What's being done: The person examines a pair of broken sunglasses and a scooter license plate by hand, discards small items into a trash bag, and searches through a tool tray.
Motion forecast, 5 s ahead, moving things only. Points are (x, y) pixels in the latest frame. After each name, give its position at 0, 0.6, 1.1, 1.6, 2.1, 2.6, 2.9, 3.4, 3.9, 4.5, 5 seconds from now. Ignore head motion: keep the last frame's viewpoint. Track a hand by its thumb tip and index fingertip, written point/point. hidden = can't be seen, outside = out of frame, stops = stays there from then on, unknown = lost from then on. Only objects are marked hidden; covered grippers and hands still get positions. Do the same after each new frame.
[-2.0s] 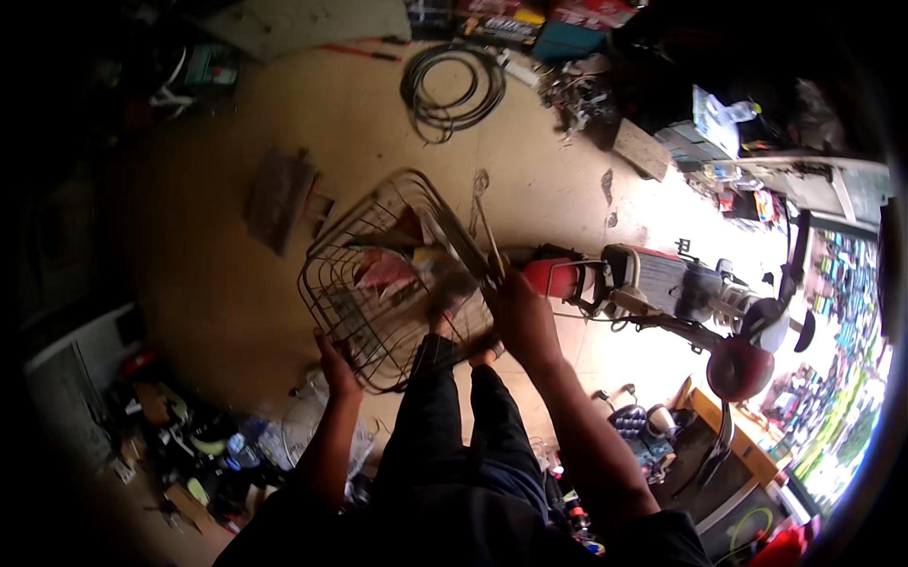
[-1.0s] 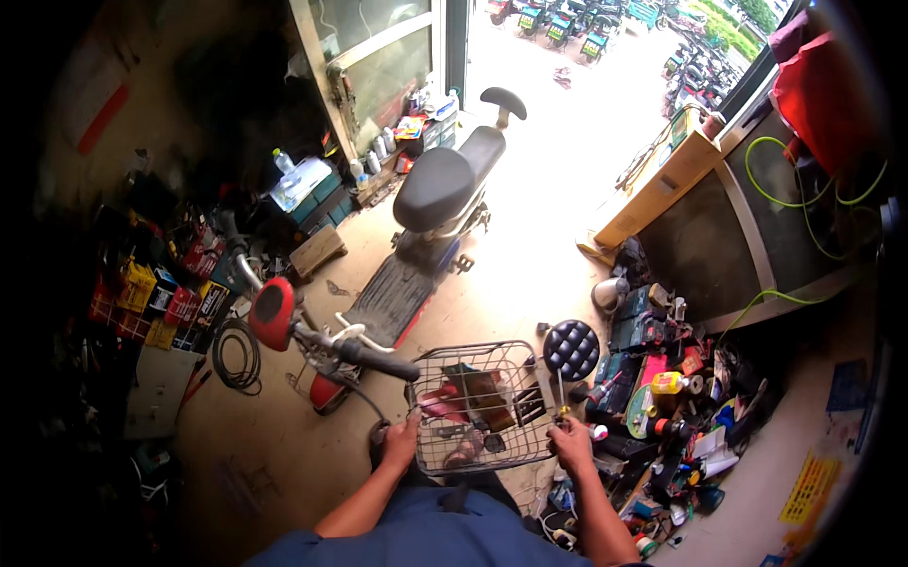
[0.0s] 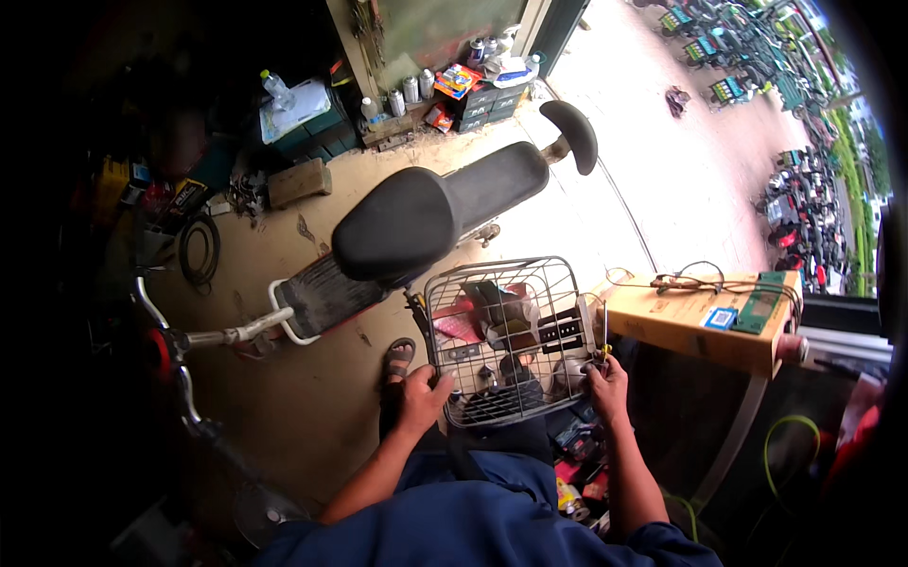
wire basket with lid and license plate: (508, 340) (544, 270) (542, 269) (538, 296) (539, 294) (541, 294) (534, 288) (520, 291) stops
yellow-handled screwdriver: (606, 344) (597, 275) (586, 270) (587, 294) (585, 307) (562, 311) (564, 312) (613, 256) (565, 294) (562, 340) (562, 340)
small steel wrenches: hidden hidden (488, 304) hidden hidden hidden (467, 310) hidden hidden (494, 343) (486, 331)
left hand: (449, 375)/(438, 383) (511, 294)/(504, 299) (525, 291)/(514, 295) (564, 289)/(564, 290) (573, 321)/(570, 308) (540, 294)/(532, 287) (496, 296)/(490, 290) (502, 331)/(500, 336) (501, 325)/(495, 337) (498, 321)/(499, 314) (494, 315)/(498, 309)
right hand: (589, 367)/(591, 357) (591, 290)/(594, 287) (588, 276)/(592, 272) (582, 275)/(584, 269) (587, 288)/(590, 281) (583, 295)/(578, 290) (585, 293)/(582, 293) (624, 244)/(625, 239) (562, 295)/(562, 290) (553, 334)/(557, 332) (562, 294)/(560, 288)

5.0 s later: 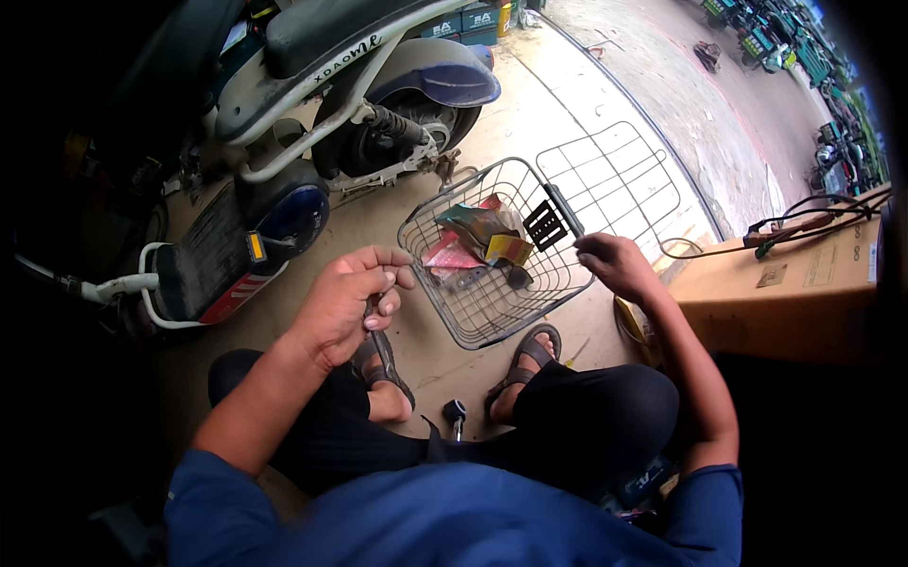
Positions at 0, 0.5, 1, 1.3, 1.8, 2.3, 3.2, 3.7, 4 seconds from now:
small steel wrenches: (373, 315) (367, 343) (350, 352) (343, 333) (333, 301) (334, 297) hidden hidden hidden
black sunglasses: (516, 275) (501, 265) (506, 270) (486, 240) (451, 252) (474, 248) (479, 305) (479, 313) (454, 292)
left hand: (394, 276)/(409, 263) (387, 283)/(405, 267) (373, 281)/(393, 269) (414, 262)/(426, 254) (462, 329)/(455, 269) (446, 314)/(450, 274) (422, 303)/(439, 292) (404, 314)/(412, 304) (359, 253)/(372, 263)
right hand: (585, 257)/(580, 246) (509, 270)/(516, 275) (500, 276)/(511, 280) (501, 241)/(504, 253) (468, 270)/(479, 273) (473, 270)/(485, 253) (564, 221)/(566, 216) (564, 250)/(551, 222) (551, 252)/(542, 223)

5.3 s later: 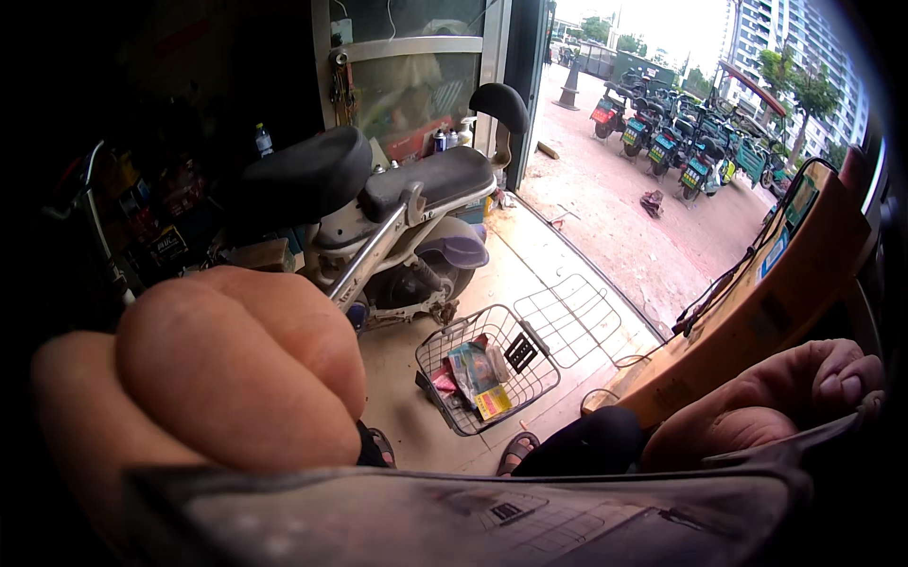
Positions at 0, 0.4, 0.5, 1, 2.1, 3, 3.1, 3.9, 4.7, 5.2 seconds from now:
small steel wrenches: hidden hidden hidden (381, 272) hidden hidden hidden (468, 378) (441, 381) (434, 388)
black sunglasses: (497, 513) (522, 544) (530, 539) (553, 549) (503, 320) (482, 322) (481, 322) (511, 335) (695, 470) outside

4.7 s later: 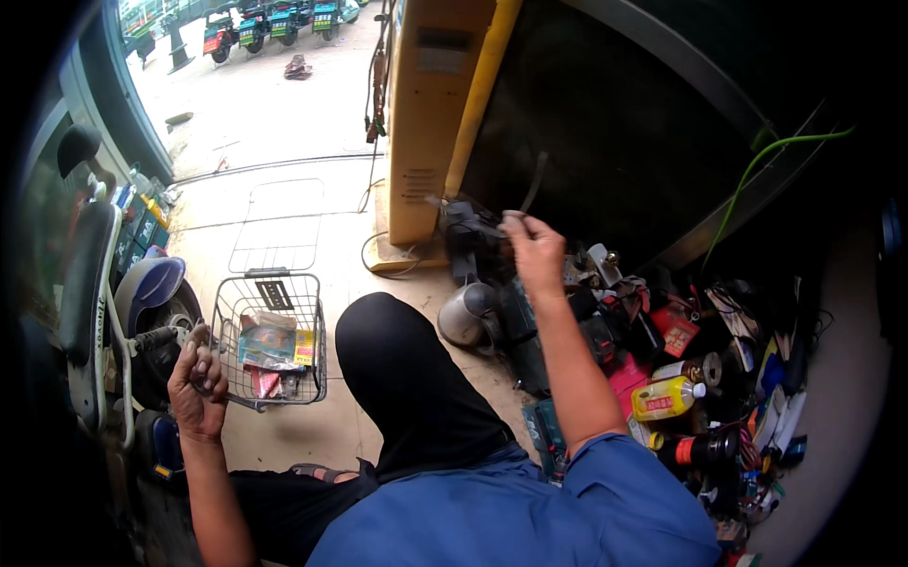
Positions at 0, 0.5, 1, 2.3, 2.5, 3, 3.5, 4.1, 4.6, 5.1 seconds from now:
wire basket with lid and license plate: (270, 340) (270, 340) (270, 340) (270, 340) (270, 340) (270, 340) (270, 340) (270, 340) (282, 334) (252, 256)
small steel wrenches: (236, 400) (241, 409) (238, 418) (232, 403) (233, 401) (209, 374) (230, 339) (207, 437) (215, 411) (173, 392)
black sunglasses: (508, 221) (620, 293) (606, 281) hidden hidden hidden hidden hidden hidden hidden
left hand: (188, 344)/(202, 326) (198, 350)/(211, 336) (197, 365)/(206, 345) (207, 345)/(209, 343) (200, 343)/(203, 338) (168, 338)/(166, 328) (213, 335)/(229, 337) (199, 424)/(199, 416) (214, 402)/(207, 391) (172, 379)/(166, 362)
right hand: (507, 222)/(503, 219) (630, 284)/(625, 287) (625, 279)/(626, 282) (221, 349)/(211, 339) (216, 352)/(203, 338) (216, 375)/(221, 371) (233, 348)/(224, 330) (288, 297)/(314, 292) (324, 331)/(329, 339) (306, 235)/(311, 244)

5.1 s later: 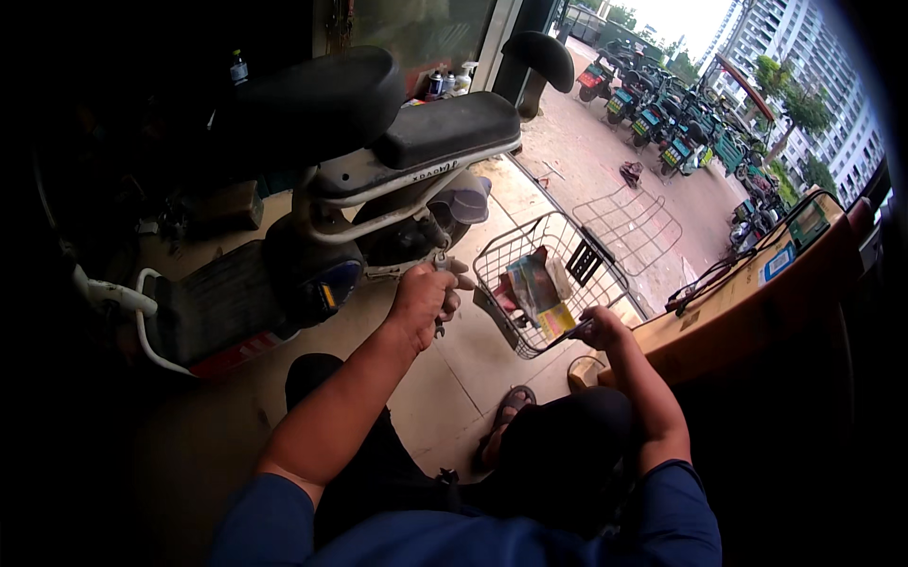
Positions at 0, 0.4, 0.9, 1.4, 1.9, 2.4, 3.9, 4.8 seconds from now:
wire basket with lid and license plate: (548, 283) (560, 248) (532, 239) (526, 224) stops
small steel wrenches: (440, 291) (463, 272) (479, 131) hidden hidden hidden (545, 153) (525, 213)
red-handled cutting pliers: hidden hidden (546, 180) (546, 180) (546, 180) (546, 180) (656, 172) (561, 247)
left hand: (456, 287)/(464, 272) (475, 268)/(487, 259) (487, 135)/(494, 136) (477, 105)/(479, 102) (294, 99)/(277, 84) (264, 112)/(236, 102) (556, 153)/(563, 150) (536, 228)/(536, 220)
right hand: (585, 316)/(580, 324) (600, 278)/(599, 281) (570, 259)/(569, 264) (558, 225)/(557, 243) (554, 210)/(558, 203) (547, 205)/(549, 193) (658, 179)/(651, 179) (557, 260)/(555, 256)

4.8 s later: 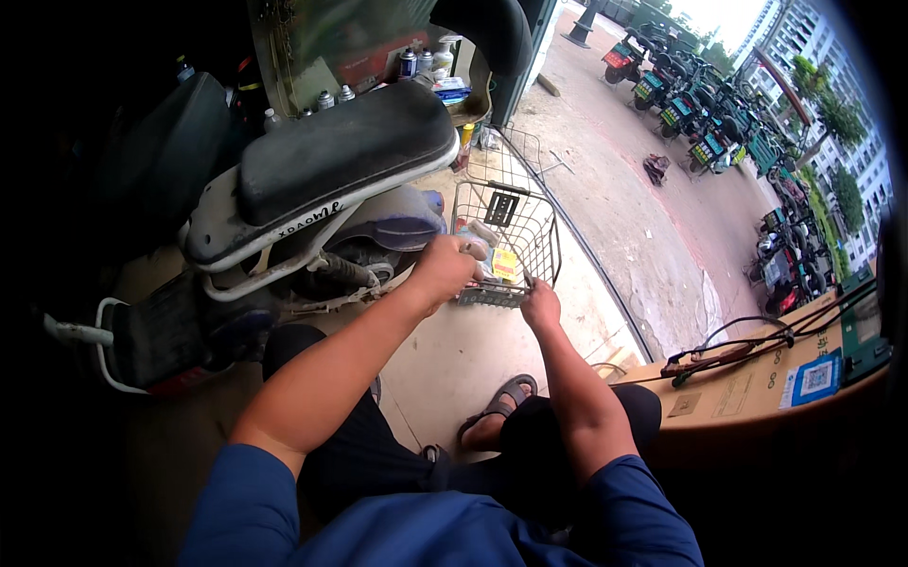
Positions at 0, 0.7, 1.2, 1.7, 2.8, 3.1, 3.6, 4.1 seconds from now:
wire basket with lid and license plate: (505, 244) (497, 321) stops
small steel wrenches: (465, 249) (471, 263) (487, 296) (486, 334) (475, 332) stops
red-handled cutting pliers: (529, 282) (533, 297) (554, 308) (508, 347) (493, 339) (497, 340) stops
left hand: (477, 273)/(483, 258) (468, 272)/(470, 273) (497, 306)/(491, 311) (487, 345)/(482, 330) (468, 341)/(460, 335) (472, 342)/(459, 340) (472, 338)/(457, 340) (475, 335)/(456, 340)
right hand: (530, 291)/(530, 283) (532, 300)/(541, 303) (554, 280)/(542, 299) (506, 332)/(498, 339) (491, 336)/(478, 343) stops

